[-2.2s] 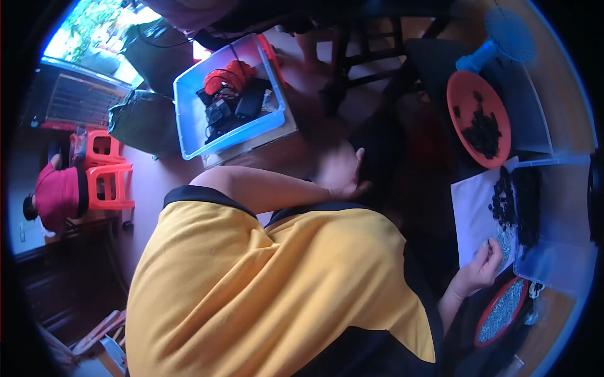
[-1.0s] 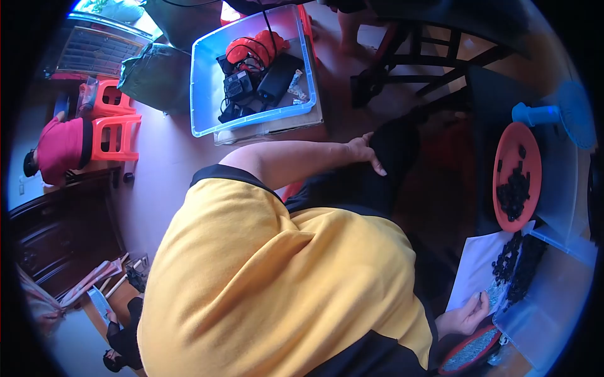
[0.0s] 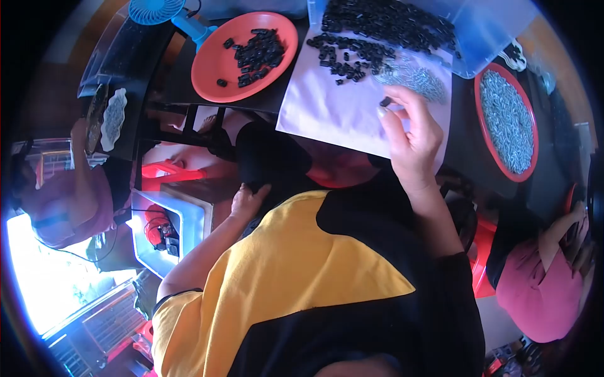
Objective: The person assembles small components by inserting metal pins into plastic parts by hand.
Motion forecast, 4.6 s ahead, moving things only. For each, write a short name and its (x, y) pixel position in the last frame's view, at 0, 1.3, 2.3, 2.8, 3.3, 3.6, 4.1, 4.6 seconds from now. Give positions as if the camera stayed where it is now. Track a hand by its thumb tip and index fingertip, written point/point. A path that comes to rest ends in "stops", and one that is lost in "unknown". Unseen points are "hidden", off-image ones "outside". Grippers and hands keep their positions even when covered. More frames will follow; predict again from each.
small black plastic part: (385, 102) (366, 88) (366, 92) (363, 92) (364, 102) (367, 101) hidden hidden
left hand: (268, 190)/(252, 186) (360, 90)/(364, 91) (362, 97)/(363, 97) (362, 98)/(363, 102) (365, 101)/(363, 105) (367, 105)/(366, 109) (359, 107)/(364, 104) (361, 102)/(367, 100)
right hand: (387, 109)/(389, 92) (375, 86)/(369, 72) (382, 89)/(365, 82) (373, 91)/(362, 85) (370, 97)/(361, 93) (377, 101)/(364, 95) (366, 113)/(349, 96) (362, 111)/(353, 95)

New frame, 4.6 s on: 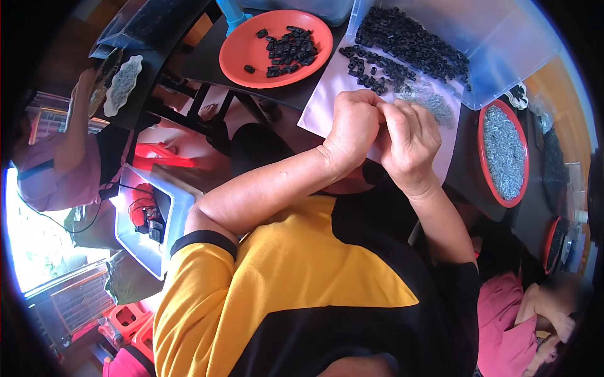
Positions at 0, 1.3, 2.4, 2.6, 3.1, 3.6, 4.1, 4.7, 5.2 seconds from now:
right hand: (387, 122)/(386, 105) (398, 117)/(391, 100) (405, 108)/(401, 96) (406, 113)/(397, 104) (410, 111)/(395, 106) (388, 119)/(383, 113) (395, 115)/(387, 101) (408, 111)/(397, 101) (408, 110)/(400, 98)

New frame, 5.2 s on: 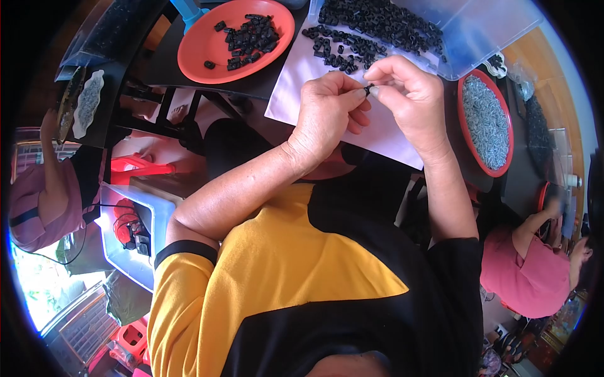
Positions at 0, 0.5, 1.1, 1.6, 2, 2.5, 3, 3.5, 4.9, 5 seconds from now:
right hand: (382, 86)/(372, 74) (376, 96)/(363, 90) (380, 86)/(362, 83) (383, 90)/(370, 83) (374, 95)/(370, 87) (377, 90)/(368, 79) (362, 104)/(359, 94) (357, 102)/(363, 83) (372, 94)/(370, 80) (373, 93)/(369, 81)

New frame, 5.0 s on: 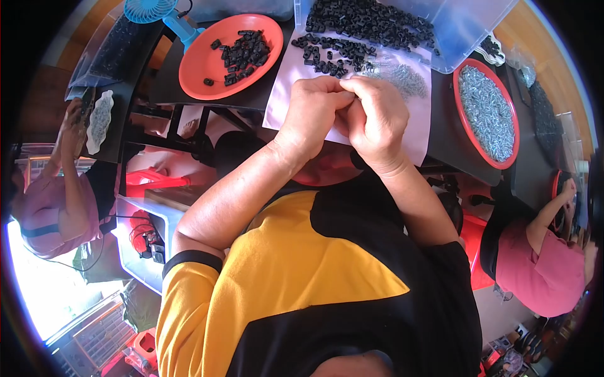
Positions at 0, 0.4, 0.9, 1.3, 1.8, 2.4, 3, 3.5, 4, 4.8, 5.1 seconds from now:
small metal pin: hidden hidden hidden hidden hidden hidden hidden (387, 92) (404, 86) (416, 89) (416, 90)
left hand: (353, 94)/(356, 91) (350, 91)/(354, 92) (353, 95)/(355, 98) (351, 90)/(356, 93) (354, 97)/(357, 99) (262, 48)/(260, 42) (343, 94)/(346, 88) (381, 84)/(383, 94) (396, 88)/(396, 94) (414, 93)/(410, 90) (415, 100)/(411, 91)
right hand: (359, 93)/(350, 82) (373, 91)/(361, 78) (367, 89)/(354, 67) (360, 99)/(358, 78) (355, 102)/(356, 87) (387, 63)/(382, 59) (387, 59)/(382, 52) (394, 94)/(395, 85) (411, 86)/(408, 79) (422, 87)/(422, 76) (420, 85)/(420, 78)

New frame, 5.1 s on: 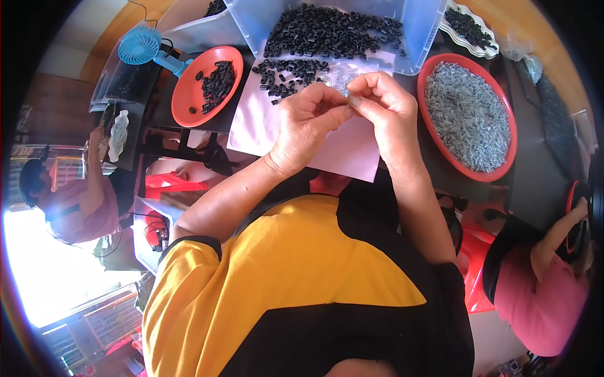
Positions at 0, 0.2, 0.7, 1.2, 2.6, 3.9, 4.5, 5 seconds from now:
small black plastic part: hidden hidden hidden hidden hidden (286, 128) (283, 115) (280, 113)
small metal pin: (349, 102) (341, 100) (314, 111) (333, 91) (311, 114) hidden hidden hidden
left hand: (348, 112)/(345, 103) (342, 112)/(340, 107) (305, 115)/(309, 119) (304, 108)/(302, 100) (295, 117)/(293, 111) (276, 124)/(289, 127) (279, 117)/(288, 117) (275, 116)/(284, 115)
right hand: (354, 96)/(351, 87) (345, 98)/(342, 92) (319, 111)/(315, 99) (337, 94)/(335, 82) (314, 117)/(311, 106) (291, 133)/(283, 124) (316, 75)/(313, 72) (316, 80)/(313, 76)

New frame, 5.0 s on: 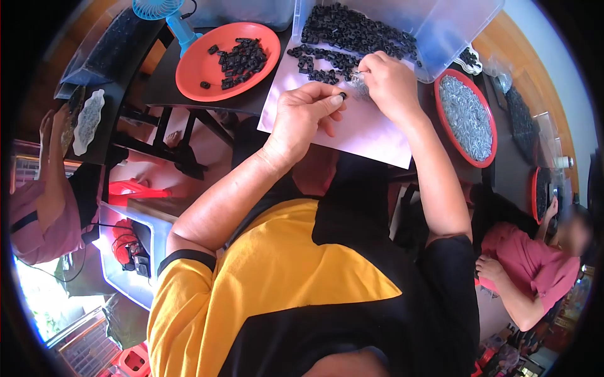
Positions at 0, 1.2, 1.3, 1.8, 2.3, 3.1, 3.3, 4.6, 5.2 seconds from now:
small black plastic part: (343, 95) (347, 111) (348, 107) (349, 105) (352, 96) (354, 95) (351, 98) (345, 102) hidden
small metal pin: hidden (347, 105) (350, 103) (349, 98) (355, 94) (358, 93) (353, 93) hidden hidden
left hand: (339, 97)/(343, 98) (344, 113)/(344, 114) (344, 110)/(345, 112) (346, 106)/(349, 108) (346, 98)/(346, 94) (349, 98)/(348, 97) (348, 101)/(349, 102) (341, 108)/(342, 106) (339, 110)/(341, 109)
right hand: (365, 73)/(361, 68) (353, 104)/(352, 95) (356, 103)/(353, 94) (356, 99)/(355, 88) (358, 99)/(361, 88) (367, 92)/(370, 79) (360, 92)/(362, 80) (356, 101)/(346, 92) (342, 108)/(336, 103)

